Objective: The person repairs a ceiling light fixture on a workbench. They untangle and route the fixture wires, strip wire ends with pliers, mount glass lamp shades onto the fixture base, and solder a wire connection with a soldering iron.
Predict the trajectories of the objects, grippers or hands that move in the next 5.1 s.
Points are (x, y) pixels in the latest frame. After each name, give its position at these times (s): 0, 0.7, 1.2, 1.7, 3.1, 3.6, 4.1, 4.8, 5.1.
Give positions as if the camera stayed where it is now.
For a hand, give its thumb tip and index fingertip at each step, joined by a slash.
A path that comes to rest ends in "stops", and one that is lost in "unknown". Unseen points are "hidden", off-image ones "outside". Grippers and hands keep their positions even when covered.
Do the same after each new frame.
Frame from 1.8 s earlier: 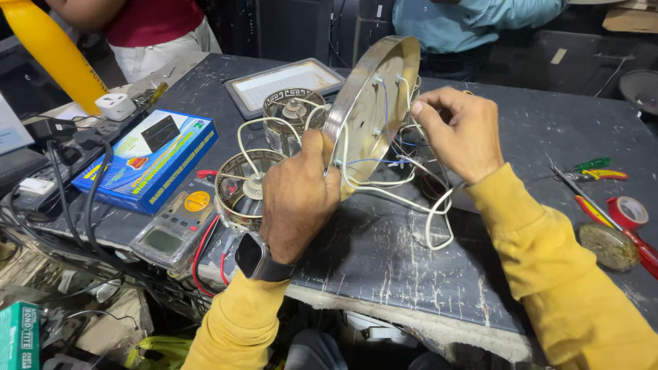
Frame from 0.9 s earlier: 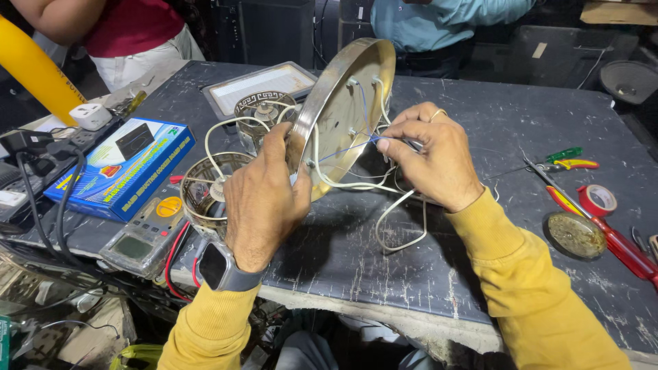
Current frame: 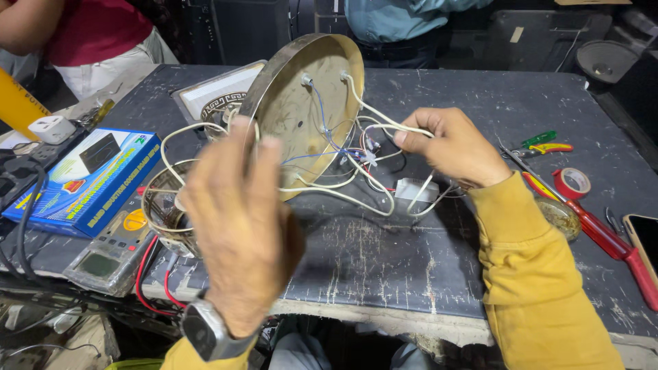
round metal light fixture base: (304, 111) (302, 128) (303, 131) (299, 130) (303, 129) (302, 126) (295, 127) (303, 126) (295, 122)
bundle of white and blue fixture wires: (375, 159) (423, 153) (404, 162) (390, 165) (365, 178) (373, 167) (371, 164) (392, 168) (389, 168)
left hand: (283, 195)/(279, 143) (353, 171)/(338, 135) (336, 179)/(350, 163) (331, 178)/(352, 155) (345, 157)/(351, 144) (333, 165)/(352, 145) (334, 165)/(343, 141) (365, 167)/(378, 154) (302, 141)/(312, 112)
right hand: (396, 139)/(396, 143) (495, 112)/(510, 109) (472, 126)/(471, 120) (403, 174)/(400, 169) (381, 181)/(384, 170) (390, 163)/(397, 150) (384, 166)/(398, 140) (420, 182)/(416, 143) (435, 189)/(421, 167)

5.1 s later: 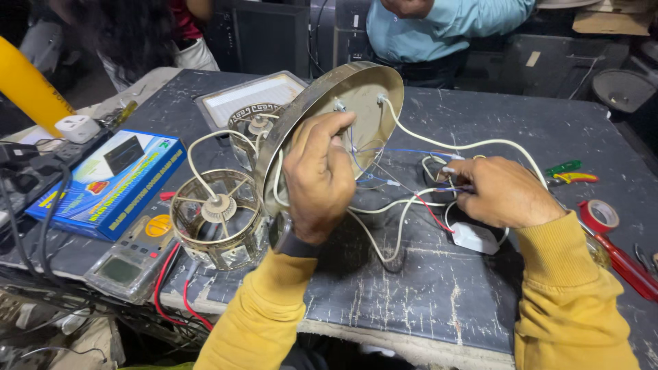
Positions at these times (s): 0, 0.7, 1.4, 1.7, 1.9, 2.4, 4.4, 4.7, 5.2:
round metal light fixture base: (329, 123) (342, 128) (340, 120) (333, 129) (331, 126) (340, 131) (350, 135) (349, 132) (350, 138)
bundle of white and blue fixture wires: (416, 175) (412, 186) (408, 182) (409, 186) (409, 180) (420, 180) (417, 186) (432, 187) (435, 188)
red and yellow pliers: (565, 181) (565, 181) (565, 181) (565, 181) (565, 181) (565, 181) (549, 267) (525, 293) (449, 298)
left hand: (334, 142)/(347, 113) (368, 150)/(383, 148) (355, 128)/(379, 123) (372, 159)/(382, 128) (368, 151)/(374, 117) (397, 162)/(385, 112) (384, 181)/(390, 174) (384, 179)/(388, 173) (393, 186)/(393, 181)
right hand: (461, 200)/(446, 177) (454, 209)/(444, 172) (398, 201)/(392, 202) (389, 209)/(381, 178) (402, 209)/(389, 180) (426, 189)/(413, 177) (518, 292)/(545, 245) (495, 292)/(562, 245) (461, 325)/(406, 274)

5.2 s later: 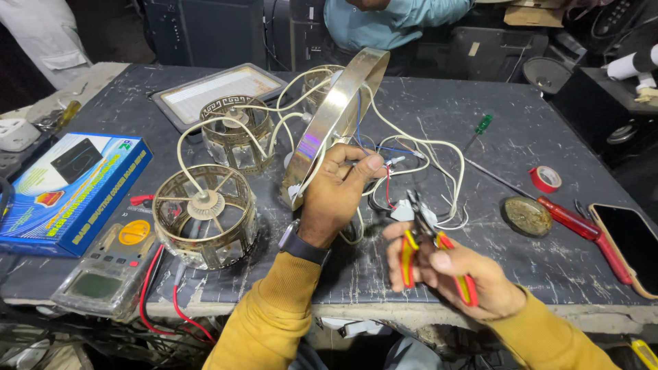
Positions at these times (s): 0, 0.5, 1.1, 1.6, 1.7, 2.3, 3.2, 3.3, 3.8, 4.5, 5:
round metal light fixture base: (335, 123) (336, 126) (343, 130) (341, 130) (339, 131) (362, 141) (362, 144) (354, 142) (329, 110) (327, 102) (330, 110)
bundle of white and blue fixture wires: (409, 159) (411, 161) (416, 160) (413, 160) (413, 160) (424, 164) (435, 170) (426, 161) (391, 162) (398, 146) (409, 146)
red and yellow pliers: (430, 242) (402, 209) (407, 205) (404, 210) (405, 209) (426, 213) (455, 227) (460, 219) (476, 210) (471, 170) (481, 190)
left hand: (375, 162)/(374, 158) (381, 167)/(380, 169) (378, 168)/(380, 173) (383, 168)/(382, 168) (383, 168)/(382, 170) (403, 178)/(404, 181) (407, 181)/(409, 181) (393, 171)/(396, 172) (322, 135)/(345, 132) (352, 154)/(335, 86) (375, 173)/(378, 176)
right hand: (442, 257)/(393, 232) (412, 205)/(368, 198) (412, 199)/(386, 195) (413, 207)/(382, 201) (415, 207)/(382, 201) (442, 216)/(400, 209) (470, 229)/(436, 218) (481, 227)/(443, 211) (498, 237)/(423, 177) (487, 166)/(418, 149) (498, 227)/(431, 171)

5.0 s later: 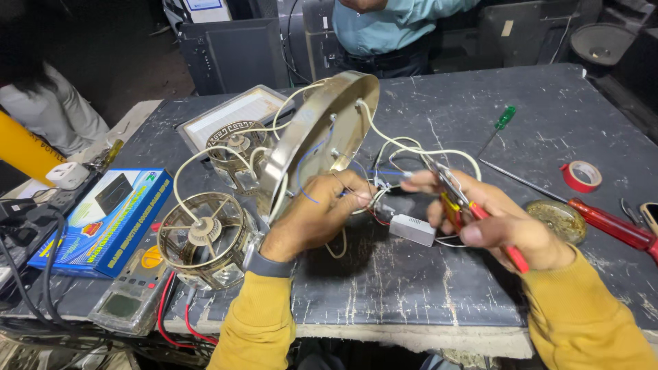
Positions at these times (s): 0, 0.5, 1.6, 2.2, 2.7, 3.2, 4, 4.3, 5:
round metal light fixture base: (321, 139) (316, 144) (312, 157) stops
bundle of white and blue fixture wires: (396, 166) (396, 173) (405, 175) (397, 172) (399, 171) (403, 175) (414, 169) (406, 168) (382, 183)
red and yellow pliers: (463, 208) (420, 239) (438, 248) (417, 232) (409, 246) (428, 246) (444, 220) (440, 216) (456, 214)
left hand: (363, 195)/(369, 196) (364, 219)/(359, 211) (361, 231)/(366, 225) (353, 242)/(360, 236) (353, 248)/(360, 240) (363, 239)/(360, 224) (384, 191)/(376, 192) (383, 201)/(375, 200) (359, 287)/(330, 228)
right hand: (475, 246)/(418, 190) (433, 268)/(391, 249) (433, 268)/(403, 234) (416, 267)/(377, 222) (399, 276)/(380, 224) (428, 276)/(400, 231) (443, 226)/(417, 227) (443, 226)/(414, 224) (466, 226)/(423, 218)

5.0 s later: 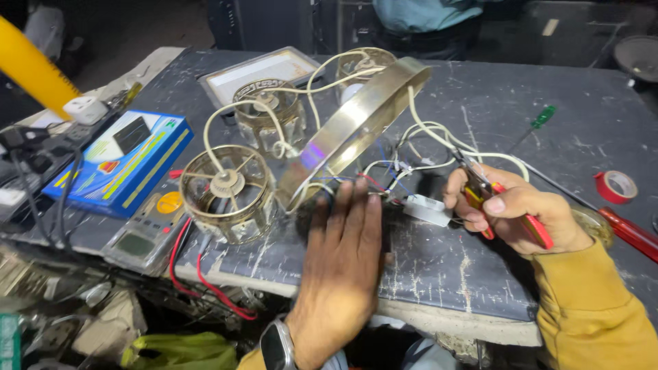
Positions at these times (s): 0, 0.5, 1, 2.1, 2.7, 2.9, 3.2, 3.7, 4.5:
round metal light fixture base: (355, 128) (355, 128) (354, 120) (352, 119) (350, 110) (355, 110) (343, 106) (351, 92) (345, 116)
bundle of white and blue fixture wires: (416, 154) (416, 154) (401, 171) (415, 167) (409, 146) (400, 167) (383, 178) (401, 161) (438, 146)
small white LED driver box: (427, 210) (427, 210) (427, 210) (427, 210) (427, 210) (427, 210) (427, 210) (427, 210) (474, 206)
red and yellow pliers: (488, 195) (441, 261) (469, 247) (529, 187) (623, 176) stops
left hand: (384, 251)/(368, 190) (324, 193)/(322, 176) (328, 164)/(340, 185) (310, 195)/(323, 140) (321, 169)/(323, 128) (350, 156)/(368, 99) (367, 149)/(397, 77) (358, 100)/(376, 69) (349, 55)/(342, 59)
right hand: (498, 208)/(451, 197) (468, 276)/(407, 247) (502, 256)/(434, 224) (519, 161)/(556, 146) (372, 153)/(382, 140) (387, 129)/(389, 134) (399, 113)/(414, 87) (431, 137)/(448, 129) (463, 215)/(465, 173)

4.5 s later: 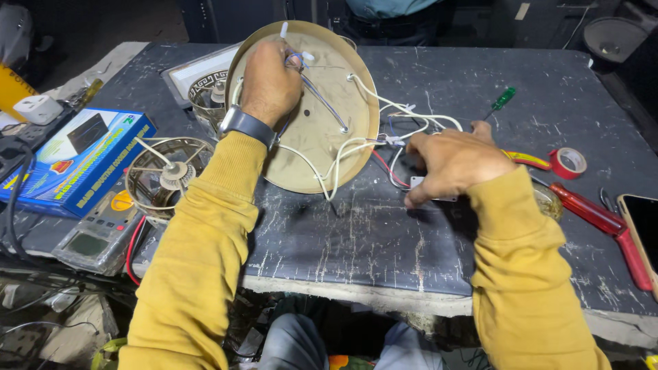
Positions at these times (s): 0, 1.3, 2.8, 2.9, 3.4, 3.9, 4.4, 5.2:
round metal light fixture base: (303, 108) (289, 104) stops
bundle of white and blue fixture wires: (396, 134) (437, 118) (410, 138) (410, 138) (397, 178) (433, 183) (459, 188) (428, 175)
small white LED driver box: (430, 189) outside outside outside (516, 131) (523, 136) (530, 140) (530, 140)
left hand: (303, 48)/(297, 53) (434, 141)/(445, 51) (387, 131)/(383, 129) (383, 125)/(379, 123) (374, 178)/(376, 181) (399, 320)/(441, 284) (330, 265)/(333, 226) (357, 273)/(336, 198)
right hand: (420, 198)/(422, 159) outside outside outside (535, 132)/(537, 90) (435, 130)/(433, 101) (633, 68)/(581, 64) (518, 104)/(518, 100)

